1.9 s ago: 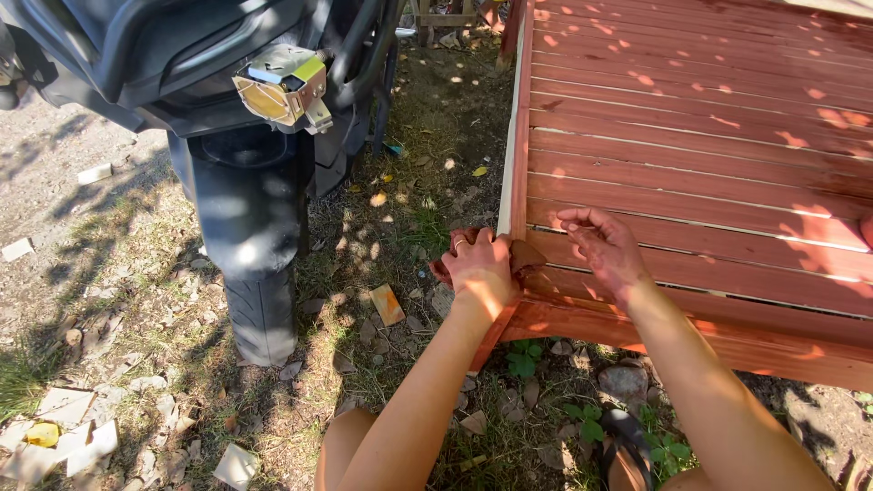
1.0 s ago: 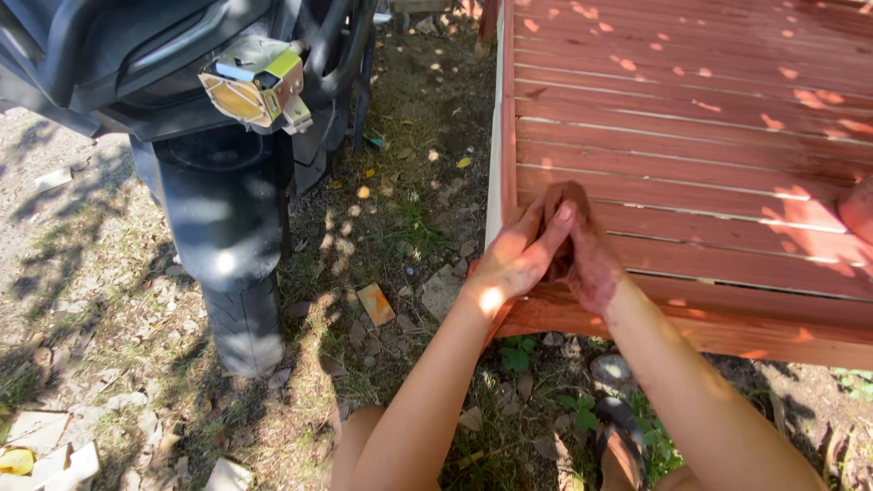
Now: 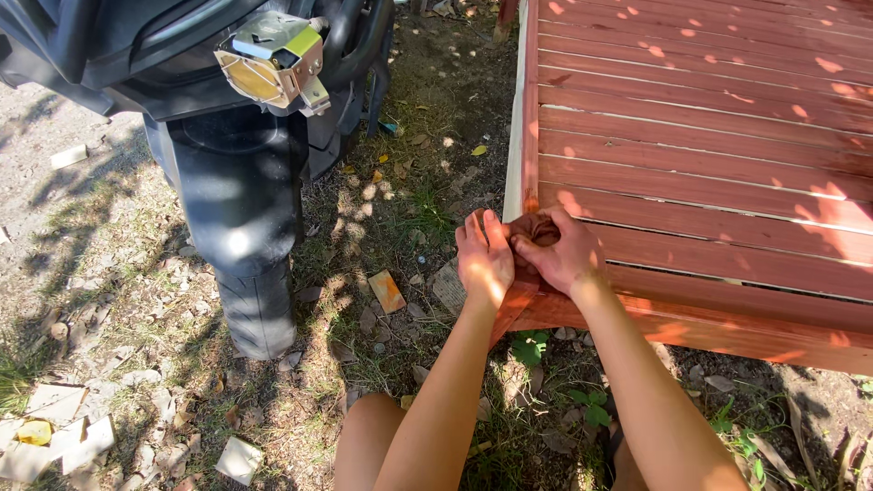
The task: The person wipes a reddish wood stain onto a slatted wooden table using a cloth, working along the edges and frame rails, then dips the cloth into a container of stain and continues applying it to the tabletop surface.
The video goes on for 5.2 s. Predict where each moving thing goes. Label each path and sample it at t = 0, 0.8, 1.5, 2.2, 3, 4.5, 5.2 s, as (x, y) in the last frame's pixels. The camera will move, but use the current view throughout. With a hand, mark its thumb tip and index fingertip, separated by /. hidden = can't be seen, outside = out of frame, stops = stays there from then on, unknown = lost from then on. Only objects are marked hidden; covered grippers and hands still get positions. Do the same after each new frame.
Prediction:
reddish-brown stained cloth: (529, 235) (529, 236) (531, 234) (659, 235) (612, 178) (726, 172) (612, 208)
left hand: (491, 213)/(475, 214) (489, 217)/(485, 224) (477, 222)/(488, 221) (587, 199)/(579, 177) (633, 170)/(592, 147) (648, 148)/(600, 131) (547, 181)/(515, 182)
right hand: (520, 243)/(540, 222) (521, 240)/(546, 219) (528, 230)/(559, 207) (674, 190)/(652, 207) (671, 157)/(638, 152) (780, 132)/(764, 118) (605, 203)/(589, 198)

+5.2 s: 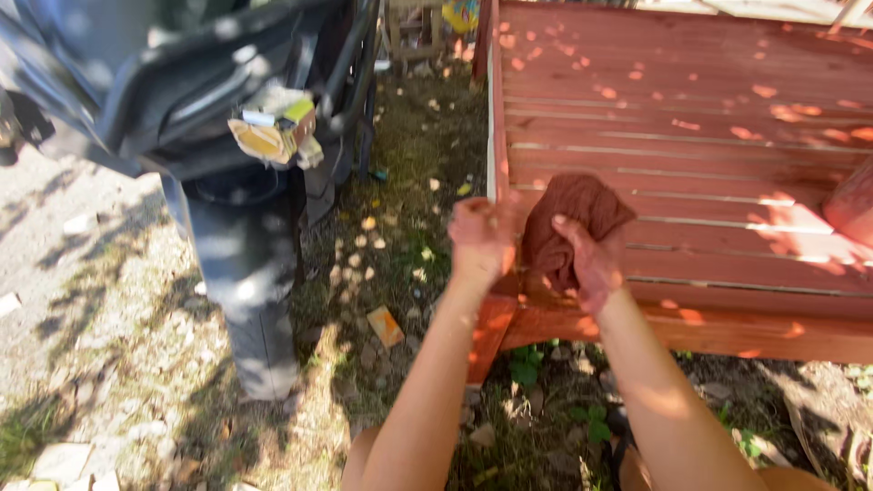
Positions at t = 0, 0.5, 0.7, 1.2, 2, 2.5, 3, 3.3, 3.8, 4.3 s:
reddish-brown stained cloth: (570, 222) (488, 250) (479, 276) (498, 248) (497, 279) (498, 262) (547, 248) (549, 255) (522, 282) (508, 275)
left hand: (514, 204)/(488, 208) (427, 258)/(432, 258) (458, 252)/(460, 246) (464, 247)/(468, 241) (455, 266)/(457, 257) (457, 263)/(458, 253) (473, 255)/(474, 250) (500, 242)/(495, 236) (471, 234)/(480, 234) (467, 232)/(479, 231)
right hand: (563, 217)/(552, 216) (481, 272)/(498, 243) (482, 306)/(484, 277) (504, 264)/(496, 234) (514, 296)/(500, 264) (503, 282)/(506, 257) (550, 236)/(547, 232) (553, 236)/(550, 229) (514, 285)/(523, 286) (507, 281)/(524, 262)

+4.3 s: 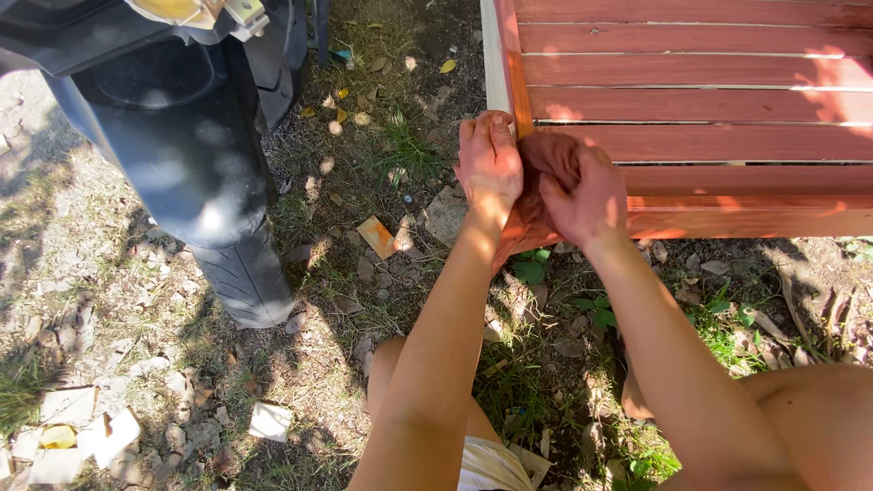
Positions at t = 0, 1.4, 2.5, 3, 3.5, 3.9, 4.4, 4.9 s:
reddish-brown stained cloth: (546, 170) (529, 153) outside outside outside (476, 116) (506, 183) (498, 210)
left hand: (496, 117)/(506, 116) (518, 85)/(495, 82) outside outside outside/(483, 18) (497, 101)/(481, 106) (521, 177)/(505, 194) (498, 205)/(484, 209)
right hand: (545, 178)/(566, 152) (543, 165)/(536, 142) outside outside outside (552, 30)/(551, 39) (540, 79)/(537, 68) (539, 109)/(540, 101)

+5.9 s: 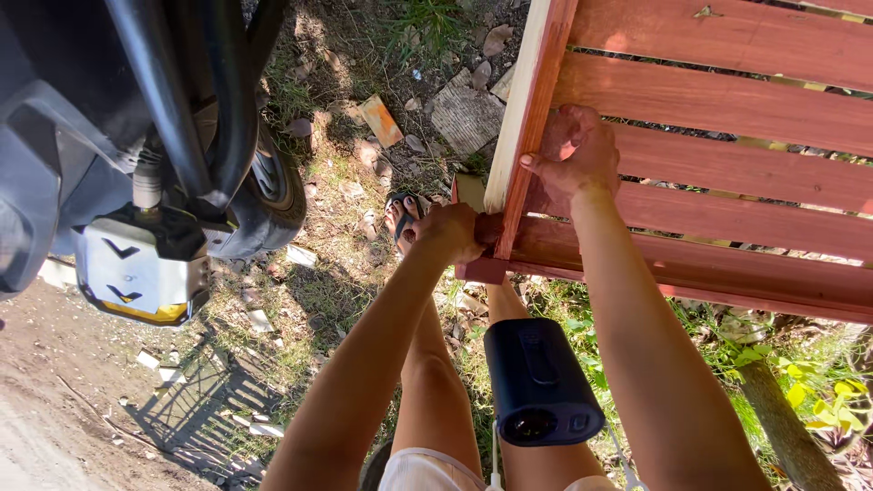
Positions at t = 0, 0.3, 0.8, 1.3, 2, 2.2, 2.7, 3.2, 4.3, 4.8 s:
reddish-brown stained cloth: (484, 229) (484, 229) (487, 236) (483, 224) (484, 219) (480, 211) (477, 198) (486, 217) (505, 87) (500, 122)
left hand: (478, 251)/(467, 232) (471, 255)/(465, 227) (471, 262)/(468, 229) (475, 237)/(465, 206) (467, 237)/(470, 214) (466, 224)/(464, 196) (475, 198)/(472, 178) (468, 231)/(475, 209) (523, 87)/(519, 88) (519, 124)/(513, 116)
right hand: (524, 162)/(571, 113) (521, 166)/(567, 111) (517, 168)/(562, 112) (515, 160)/(567, 104) (521, 155)/(567, 103) (524, 155)/(570, 99) (521, 154)/(572, 100) (523, 157)/(573, 117) (571, 47)/(577, 23) (586, 66)/(586, 45)

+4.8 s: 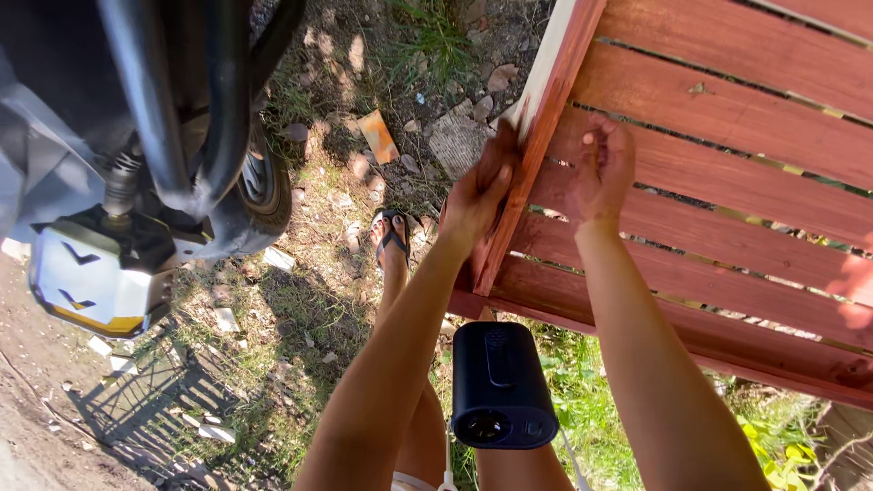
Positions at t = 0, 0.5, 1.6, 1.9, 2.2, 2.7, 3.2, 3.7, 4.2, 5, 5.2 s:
reddish-brown stained cloth: (496, 157) (483, 197) (488, 157) (532, 32) (470, 196) (521, 64) (518, 88) (467, 222) (467, 216) (471, 240) (485, 204)
left hand: (515, 162)/(510, 152) (498, 210)/(490, 210) (506, 148)/(506, 143) (559, 23)/(545, 14) (495, 186)/(497, 175) (546, 66)/(532, 71) (530, 86)/(529, 94) (481, 237)/(465, 224) (483, 220)/(474, 205) (478, 273)/(472, 258) (497, 224)/(485, 208)
right hand: (587, 116)/(590, 97) (582, 129)/(583, 115) (559, 84)/(561, 72) (556, 86)/(563, 71) (560, 88)/(560, 78) (564, 82)/(559, 74) (560, 83)/(558, 72) (563, 88)/(559, 77) stops

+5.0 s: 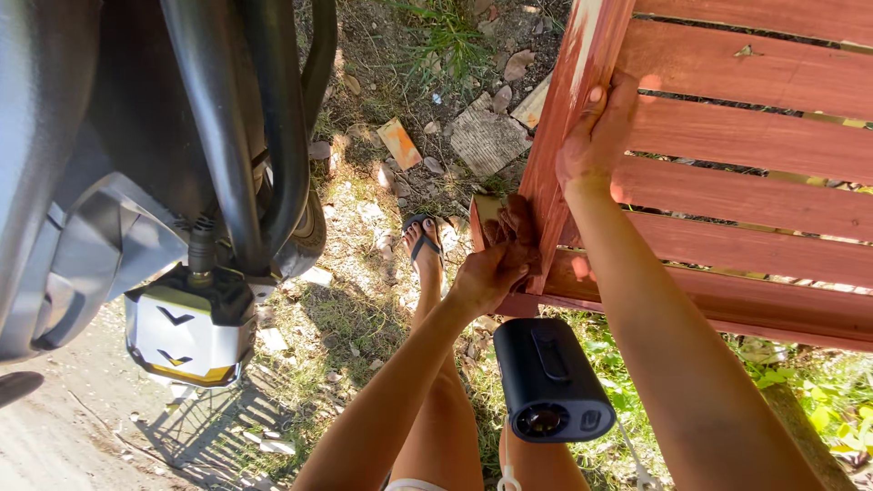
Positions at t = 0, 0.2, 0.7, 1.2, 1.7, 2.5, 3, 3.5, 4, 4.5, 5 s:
reddish-brown stained cloth: (514, 232) (527, 193) (524, 177) (547, 108) (513, 214) (533, 156) outside (530, 118) outside (548, 32) (538, 72)
left hand: (527, 265)/(517, 250) (542, 212)/(526, 197) (542, 190)/(518, 169) (560, 118)/(533, 102) (534, 214)/(518, 208) (554, 168)/(550, 153) outside (552, 102)/(542, 102) outside (578, 16)/(561, 12) (559, 55)/(550, 45)
right hand: (609, 70)/(601, 61) (608, 64)/(601, 54) (621, 154)/(628, 139) (633, 175)/(643, 160) (613, 130)/(625, 109) (599, 123)/(639, 18) (596, 115)/(637, 12) (608, 114)/(637, 21) (608, 118)/(639, 28) stops

